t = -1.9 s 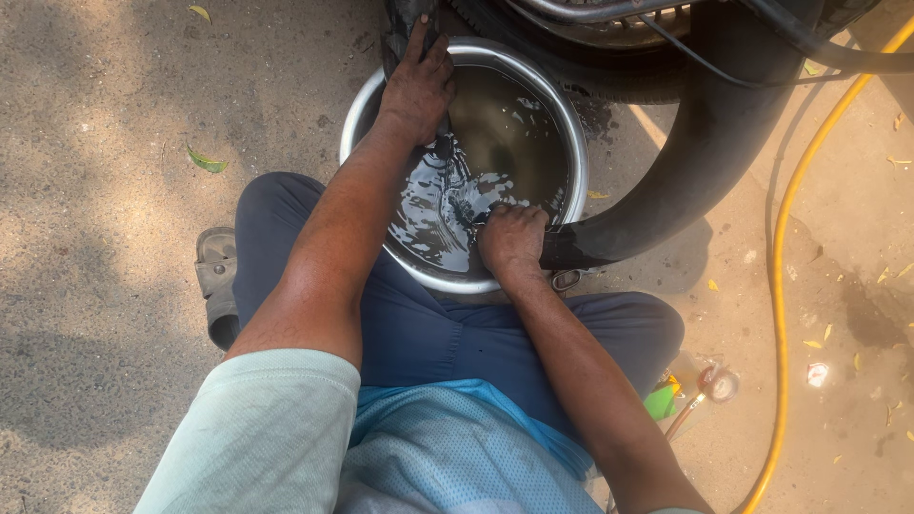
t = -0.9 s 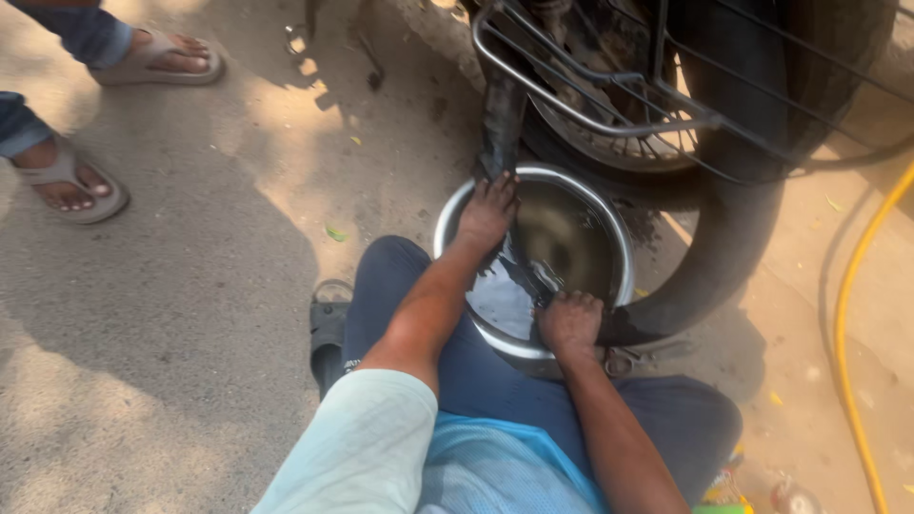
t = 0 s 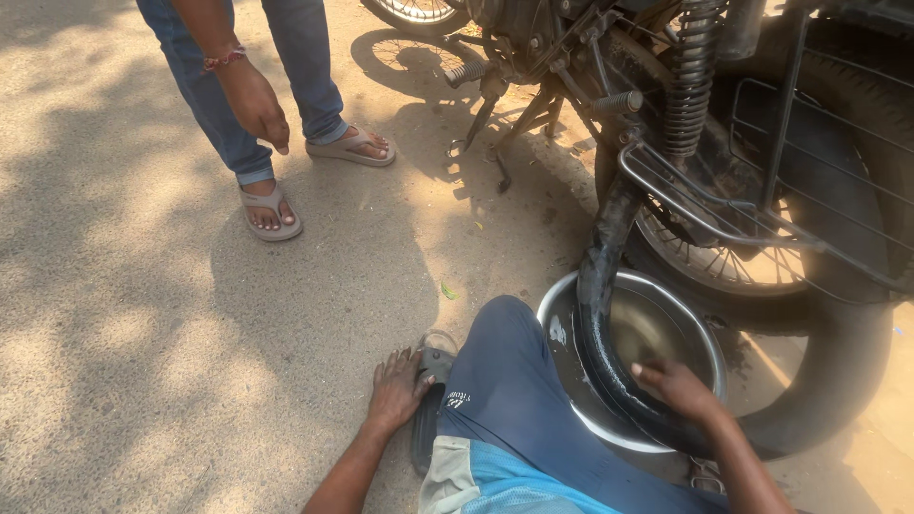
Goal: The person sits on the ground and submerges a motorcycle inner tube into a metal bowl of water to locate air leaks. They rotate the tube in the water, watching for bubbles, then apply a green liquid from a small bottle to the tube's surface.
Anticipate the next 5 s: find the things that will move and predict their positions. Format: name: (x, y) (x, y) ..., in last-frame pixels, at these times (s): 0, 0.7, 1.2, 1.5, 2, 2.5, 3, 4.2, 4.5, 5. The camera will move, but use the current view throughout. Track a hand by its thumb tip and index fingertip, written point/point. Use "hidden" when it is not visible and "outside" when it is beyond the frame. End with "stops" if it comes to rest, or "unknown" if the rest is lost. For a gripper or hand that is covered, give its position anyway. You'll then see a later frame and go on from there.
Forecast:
black rubber inner tube: (735, 434) (693, 432) (693, 432) (693, 432) (693, 432) (693, 432) (693, 432) (772, 256) (764, 251) (769, 305)

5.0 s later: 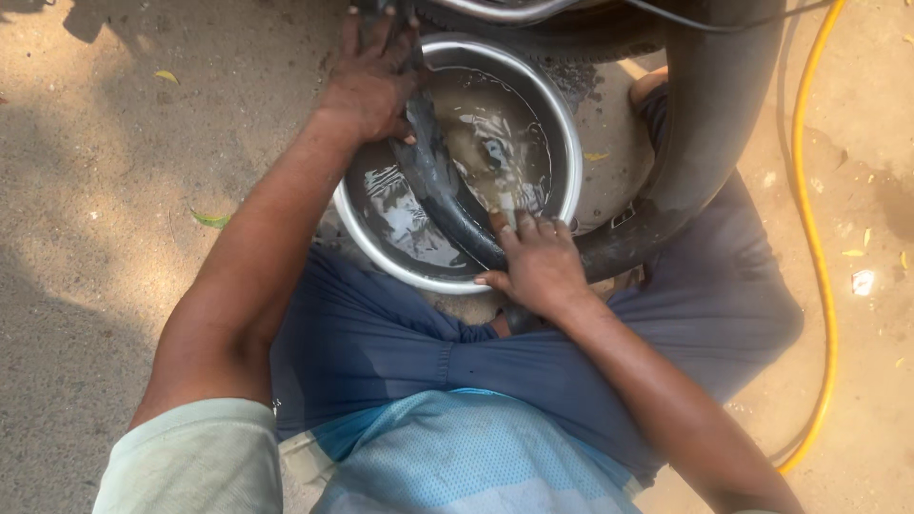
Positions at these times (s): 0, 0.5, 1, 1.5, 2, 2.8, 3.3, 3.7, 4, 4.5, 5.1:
black rubber inner tube: (657, 217) (660, 226) (656, 225) (664, 225) (656, 225) (656, 224) (659, 223) (684, 219) (638, 308) (654, 192) (788, 290)
left hand: (408, 138)/(420, 68) (415, 134)/(421, 90) (419, 119)/(422, 84) (418, 128)/(424, 83) (421, 121)/(422, 86) (421, 124)/(421, 84) (421, 128)/(423, 87) (416, 132)/(422, 81) (404, 84)/outside outside (415, 79)/(384, 59)
right hand: (491, 281)/(505, 216) (482, 258)/(467, 216) (478, 256)/(467, 211) (475, 252)/(466, 212) (479, 250)/(467, 214) (483, 252)/(469, 217) (480, 248)/(467, 216) (483, 246)/(471, 206) (569, 241)/(611, 203) (607, 116)/(622, 95) (640, 84)/(693, 24)

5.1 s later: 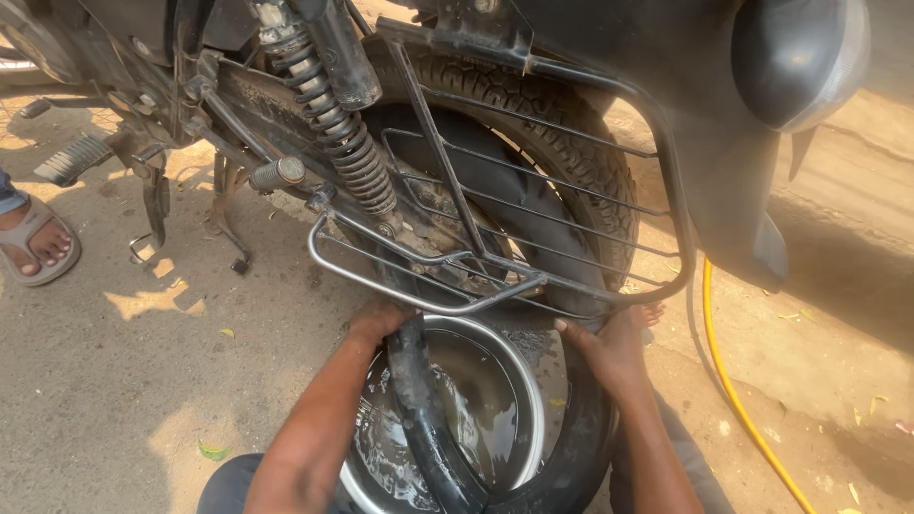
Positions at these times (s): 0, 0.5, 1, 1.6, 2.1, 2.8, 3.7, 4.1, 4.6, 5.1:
black rubber inner tube: (578, 460) (584, 504) (583, 494) (589, 478) (450, 372) (496, 468) (563, 441) (590, 430) (616, 423) (619, 433)
left hand: (420, 311)/(401, 297) (429, 346)/(413, 340) (455, 248)/(444, 246) (470, 233)/(455, 201) (449, 329)/(424, 289) (419, 310)/(393, 280) unknown
right hand: (559, 325)/(590, 290) (583, 368)/(627, 329) (581, 368)/(622, 334) (584, 359)/(620, 329) (533, 279)/(577, 250) (473, 346)/(514, 304) (528, 455)/(545, 414) (458, 482)/(474, 426) (445, 464)/(471, 416) (455, 464)/(478, 432)

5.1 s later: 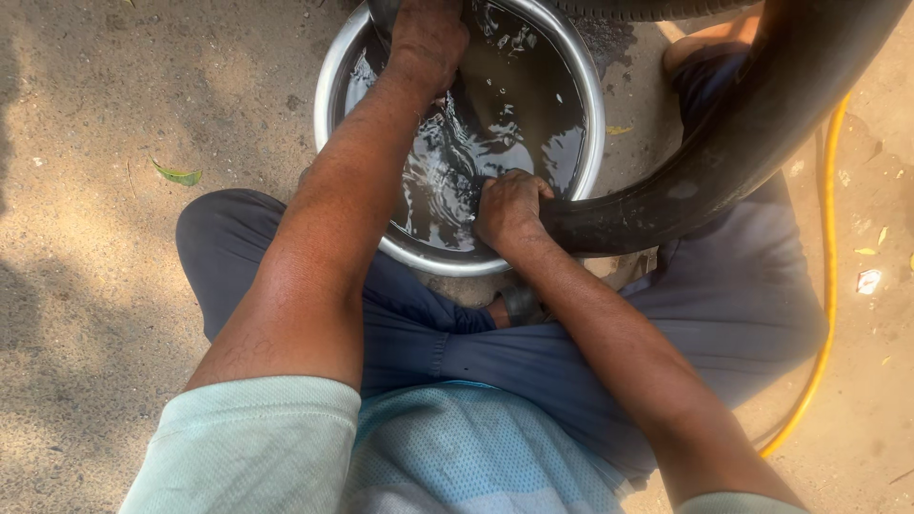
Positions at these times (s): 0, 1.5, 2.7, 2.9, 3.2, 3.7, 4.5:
black rubber inner tube: (683, 193) (679, 188) (679, 185) (677, 184) (677, 182) (661, 185) (601, 207)
left hand: (433, 70)/(438, 46) (436, 65)/(435, 37) (437, 77)/(437, 46) (435, 73)/(432, 51) (439, 70)/(433, 51) (433, 101)/outside outside
right hand: (488, 218)/(512, 186) (494, 212)/(506, 182) (486, 218)/(507, 184) (492, 217)/(510, 185) (489, 215)/(508, 186) (486, 219)/(501, 189) (655, 72)/(667, 43)

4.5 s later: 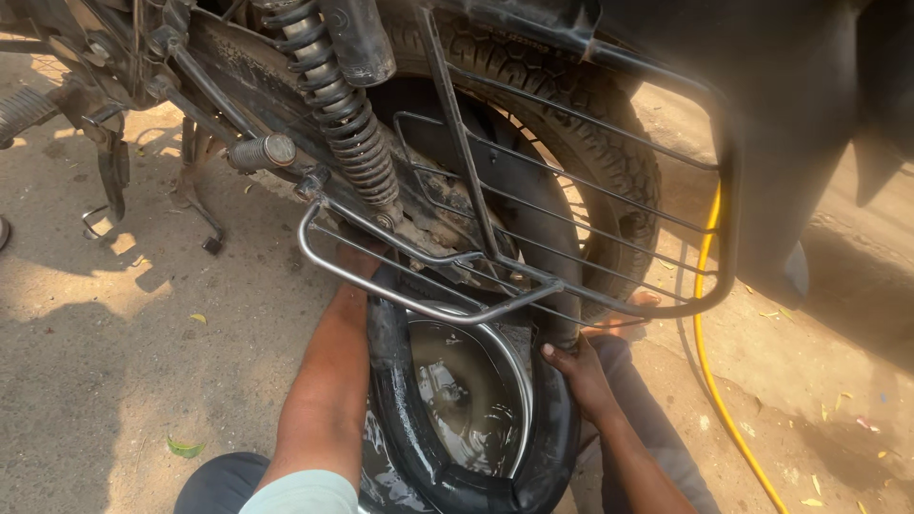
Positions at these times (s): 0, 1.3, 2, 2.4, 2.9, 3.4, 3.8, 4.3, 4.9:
black rubber inner tube: (546, 457) (553, 491) (611, 415) (597, 425) (592, 408) stops
left hand: (397, 245)/(381, 223) (397, 227)/(377, 206) (379, 335)/(365, 295) (380, 387)/(388, 341) (379, 376)/(382, 336) (381, 364)/(380, 336) (383, 358)/(381, 334) stops
right hand: (551, 352)/(561, 333) (566, 392)/(593, 361) (496, 475)/(514, 418) (455, 493)/(489, 439) (430, 446)/(471, 426) (439, 438)/(472, 425) stops

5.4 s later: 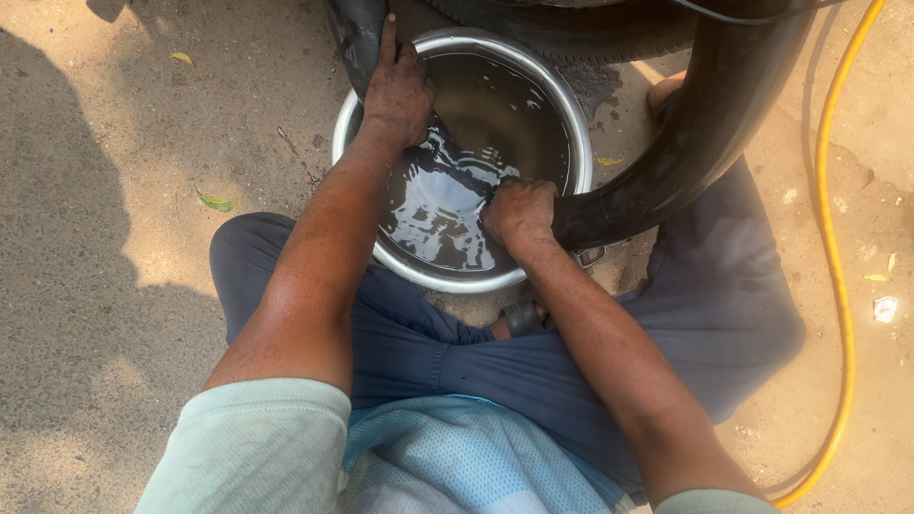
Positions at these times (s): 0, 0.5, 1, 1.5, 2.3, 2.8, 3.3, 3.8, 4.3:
black rubber inner tube: (664, 183) (666, 188) (637, 183) (670, 173) (618, 266) (625, 241) (646, 251) (613, 229) (634, 230)
left hand: (417, 125)/(413, 88) (417, 125)/(411, 90) (410, 125)/(406, 90) (418, 129)/(415, 92) outside (438, 42)/outside outside (413, 11)/outside (409, 110)/(347, 54)
right hand: (494, 205)/(519, 205) (492, 206)/(519, 202) (480, 207)/(502, 202) (482, 211)/(512, 207) (651, 172)/(744, 106) (641, 110)/(711, 44) (663, 194)/(755, 126) (650, 98)/(720, 47) (677, 157)/(785, 88)

